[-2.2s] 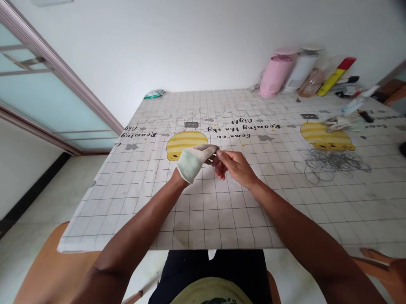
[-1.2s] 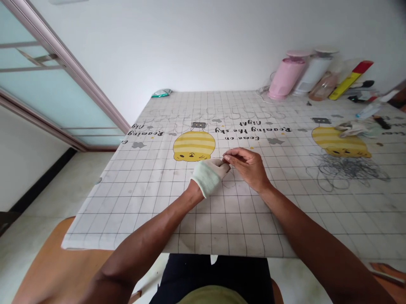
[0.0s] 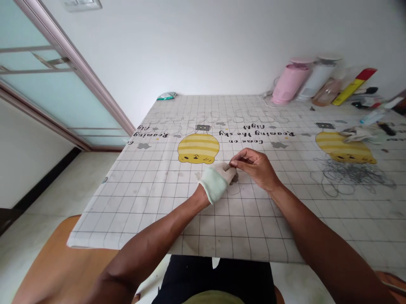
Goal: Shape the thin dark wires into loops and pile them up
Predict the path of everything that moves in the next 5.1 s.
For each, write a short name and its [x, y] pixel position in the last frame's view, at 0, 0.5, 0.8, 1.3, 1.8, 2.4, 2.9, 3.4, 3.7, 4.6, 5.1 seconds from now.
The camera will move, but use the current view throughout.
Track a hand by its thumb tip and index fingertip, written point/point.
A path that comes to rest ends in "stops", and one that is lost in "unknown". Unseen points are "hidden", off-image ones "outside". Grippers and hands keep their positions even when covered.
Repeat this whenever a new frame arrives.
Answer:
thin dark wire: [233, 171] [244, 171] [241, 171] [232, 164] [227, 171] [228, 167] [232, 167] [233, 163] [226, 168] [231, 166] [228, 162]
left hand: [234, 169]/[236, 180] [243, 170]/[242, 180] [239, 174]/[242, 181] [230, 160]/[233, 166] [223, 162]/[228, 166] [224, 161]/[228, 165] [236, 169]/[236, 178] [233, 160]/[227, 154] [224, 157]/[228, 157] [235, 172]/[236, 178] [224, 164]/[220, 169]
right hand: [232, 163]/[234, 163] [245, 153]/[247, 153] [242, 155]/[241, 157] [233, 163]/[231, 164] [228, 171]/[226, 176] [233, 165]/[230, 171] [234, 163]/[229, 163] [233, 161]/[231, 164] [227, 171]/[226, 174] [233, 163]/[231, 166] [236, 159]/[233, 163]

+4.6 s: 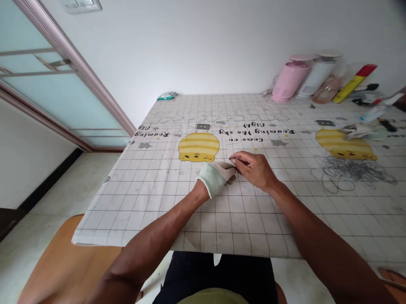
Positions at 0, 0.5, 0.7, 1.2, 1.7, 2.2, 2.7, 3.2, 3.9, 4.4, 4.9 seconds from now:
thin dark wire: [232, 164] [228, 160] [230, 158] [231, 158] [231, 161] [225, 172] [227, 168] [258, 147] [244, 122] [241, 121] hidden
left hand: [235, 170]/[236, 176] [225, 162]/[220, 167] [227, 162]/[224, 168] [228, 162]/[229, 163] [224, 158]/[227, 162] [218, 155]/[223, 159] [213, 145]/[218, 154] [212, 149]/[217, 159] [223, 163]/[227, 171] stops
right hand: [233, 161]/[231, 163] [236, 157]/[234, 161] [237, 155]/[235, 159] [236, 158]/[233, 159] [238, 158]/[235, 160] [230, 171]/[223, 171] [233, 165]/[228, 165] [264, 145]/[261, 146] [249, 122]/[248, 124] [246, 122]/[244, 123] [319, 141]/[313, 142]

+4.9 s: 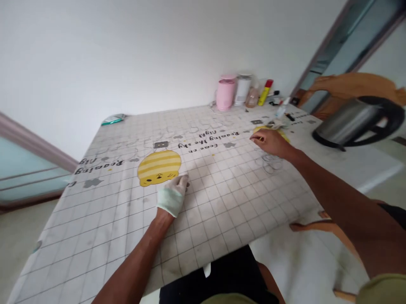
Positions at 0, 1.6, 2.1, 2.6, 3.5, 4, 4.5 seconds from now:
thin dark wire: hidden [240, 175] [218, 179] [218, 180] [192, 170] [185, 176] [184, 178]
left hand: [188, 176]/[191, 184] [196, 181]/[198, 180] [217, 181]/[216, 181] [216, 179]/[216, 180] [184, 169]/[188, 167] [181, 172]/[185, 172] [180, 173]/[184, 171]
right hand: [254, 139]/[251, 141] [248, 206]/[246, 189] [235, 221]/[229, 197] [240, 210]/[232, 194] [197, 167]/[198, 168] [188, 178]/[188, 172] [187, 178]/[187, 177]

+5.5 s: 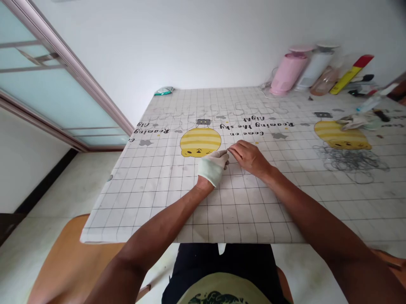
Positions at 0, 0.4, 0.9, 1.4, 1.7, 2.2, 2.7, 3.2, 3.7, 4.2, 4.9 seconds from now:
thin dark wire: [227, 152] [230, 147] [231, 149] [227, 157] [224, 160] [221, 160] [227, 159] [227, 162] [233, 158] [231, 158] [226, 163]
left hand: [227, 155]/[232, 154] [224, 151]/[228, 147] [226, 153]/[229, 150] [221, 147]/[221, 142] [221, 151]/[221, 143] [218, 148]/[220, 154] [224, 152]/[225, 156] [223, 152]/[225, 157] [230, 155]/[231, 161] [227, 152]/[230, 157] [222, 158]/[223, 166]
right hand: [231, 151]/[230, 155] [235, 149]/[233, 144] [236, 150]/[230, 149] [230, 158]/[228, 162] [229, 163]/[228, 169] [226, 166]/[224, 171] [230, 165]/[232, 170] [230, 165]/[240, 170] [237, 158]/[248, 166] [236, 159]/[247, 167] [232, 166]/[230, 173]

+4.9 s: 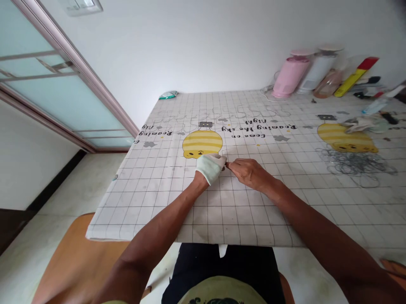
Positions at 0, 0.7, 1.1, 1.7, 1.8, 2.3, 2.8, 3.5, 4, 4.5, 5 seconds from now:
thin dark wire: [226, 165] [235, 157] [234, 156] [229, 158] [229, 158] [230, 157] [233, 160] [263, 123] [259, 111] [265, 113] hidden
left hand: [223, 159]/[224, 167] [240, 164]/[241, 169] [231, 163]/[218, 165] [223, 159]/[221, 163] [223, 159]/[219, 162] [213, 145]/[218, 152] [219, 151]/[221, 159] [220, 153]/[221, 162] [220, 157]/[222, 161] [221, 157]/[223, 161] [222, 154]/[222, 160]
right hand: [233, 167]/[231, 175] [236, 154]/[233, 158] [239, 154]/[236, 158] [238, 160]/[232, 161] [237, 160]/[231, 161] [239, 158]/[235, 159] [239, 161]/[234, 163] [265, 128]/[264, 129] [261, 119]/[260, 121] [338, 70]/[337, 64] [387, 178]/[386, 183]

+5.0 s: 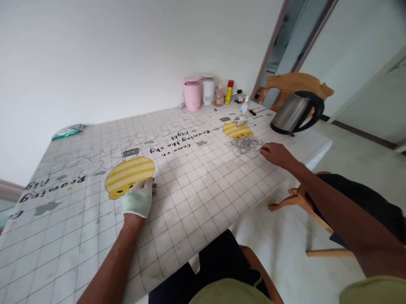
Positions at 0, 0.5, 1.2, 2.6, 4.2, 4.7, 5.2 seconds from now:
thin dark wire: hidden [263, 149] [279, 142] [161, 171] [160, 178] [159, 171] [160, 175]
left hand: [152, 180]/[157, 185] [153, 181]/[156, 186] [154, 180]/[157, 187] [156, 178]/[162, 180] [159, 184]/[165, 183] [153, 181]/[158, 176] [158, 181]/[161, 177]
right hand: [258, 151]/[260, 153] [265, 147]/[266, 149] [282, 132]/[286, 135] [163, 166]/[168, 170] [159, 177]/[164, 181] [164, 163]/[166, 168] [165, 173]/[159, 176]

